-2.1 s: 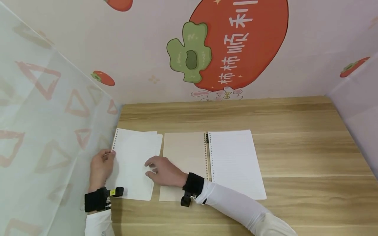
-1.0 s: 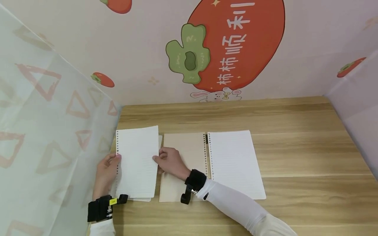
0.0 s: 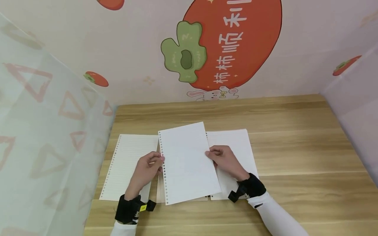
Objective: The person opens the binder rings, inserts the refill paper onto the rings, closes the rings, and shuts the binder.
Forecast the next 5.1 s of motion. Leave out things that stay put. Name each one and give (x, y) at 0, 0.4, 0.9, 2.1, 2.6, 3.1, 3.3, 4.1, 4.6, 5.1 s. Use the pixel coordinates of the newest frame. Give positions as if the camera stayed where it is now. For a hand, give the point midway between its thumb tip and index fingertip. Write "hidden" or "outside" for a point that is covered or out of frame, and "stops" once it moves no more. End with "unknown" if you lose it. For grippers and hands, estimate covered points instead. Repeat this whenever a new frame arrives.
white lined refill sheet: (188, 163) (202, 164) (219, 163) (233, 164) stops
left hand: (160, 159) (175, 159) (189, 157) (207, 149) (208, 147) (208, 148) (209, 149) (213, 190) (212, 189) (209, 187)
right hand: (203, 156) (218, 158) (233, 158) (247, 158) (248, 158) (252, 173) (253, 180) (255, 182) (255, 186) (256, 187)

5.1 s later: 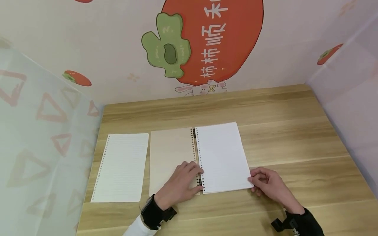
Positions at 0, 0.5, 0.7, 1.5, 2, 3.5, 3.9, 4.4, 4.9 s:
left hand: (200, 182) (204, 187) (205, 188) (205, 187) (205, 188) (157, 160) (125, 157) (103, 159) (101, 159)
right hand: (247, 179) (247, 179) (247, 179) (243, 185) (244, 186) (208, 151) (175, 153) (141, 172) (131, 178)

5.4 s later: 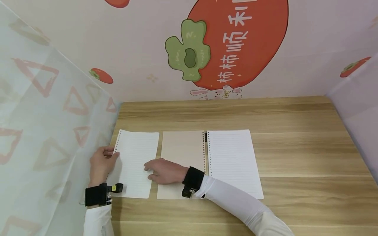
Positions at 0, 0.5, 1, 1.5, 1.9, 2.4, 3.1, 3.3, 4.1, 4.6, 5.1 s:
white lined refill sheet: (133, 164) (134, 164) (133, 163) (132, 161) (136, 160) (157, 159) (186, 159) (194, 158) (217, 161) (229, 161) (233, 162)
left hand: (111, 152) (111, 152) (108, 151) (109, 150) (115, 150) (132, 149) (157, 152) (163, 151) (182, 152) (191, 147) (201, 147)
right hand: (143, 174) (144, 174) (147, 166) (151, 153) (153, 163) (172, 156) (204, 154) (210, 155) (232, 160) (243, 159) (247, 159)

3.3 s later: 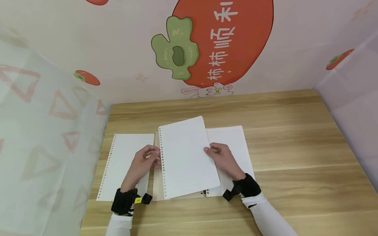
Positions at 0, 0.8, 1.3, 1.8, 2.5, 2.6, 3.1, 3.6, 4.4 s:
white lined refill sheet: (187, 157) (211, 159) (223, 158) (227, 159) (229, 159) (229, 159) (228, 160) stops
left hand: (156, 152) (175, 151) (184, 146) (194, 146) (201, 145) (201, 145) (202, 146) (202, 147) (204, 177)
right hand: (204, 153) (226, 157) (236, 155) (240, 155) (242, 155) (242, 154) (242, 156) (243, 168) (246, 182)

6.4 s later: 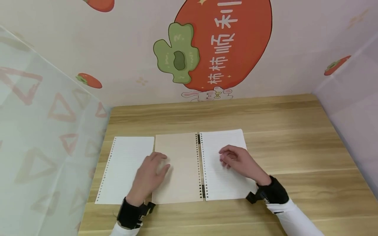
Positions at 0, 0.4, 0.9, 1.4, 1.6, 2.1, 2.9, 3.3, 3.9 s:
white lined refill sheet: (127, 169) (127, 169) (127, 169) (127, 169) (128, 170) (127, 171) (121, 168) (126, 168) (153, 166)
left hand: (165, 164) (134, 157) (111, 159) (110, 160) (108, 160) (101, 159) (96, 159) (102, 159) (125, 159)
right hand: (218, 157) (188, 156) (156, 167) (142, 185) (143, 186) (142, 182) (142, 161) (143, 164) (171, 161)

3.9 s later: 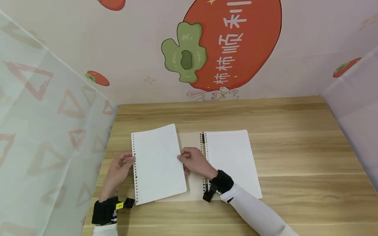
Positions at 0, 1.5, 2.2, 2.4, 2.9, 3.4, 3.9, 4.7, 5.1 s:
white lined refill sheet: (158, 164) (219, 164) (231, 163) stops
left hand: (130, 156) (181, 156) (198, 150) (200, 150) (205, 150) (206, 152) (206, 152) (211, 186) (213, 193)
right hand: (175, 159) (237, 163) (248, 163) (249, 163) (249, 163) (250, 162) (251, 177) (254, 187) (255, 188)

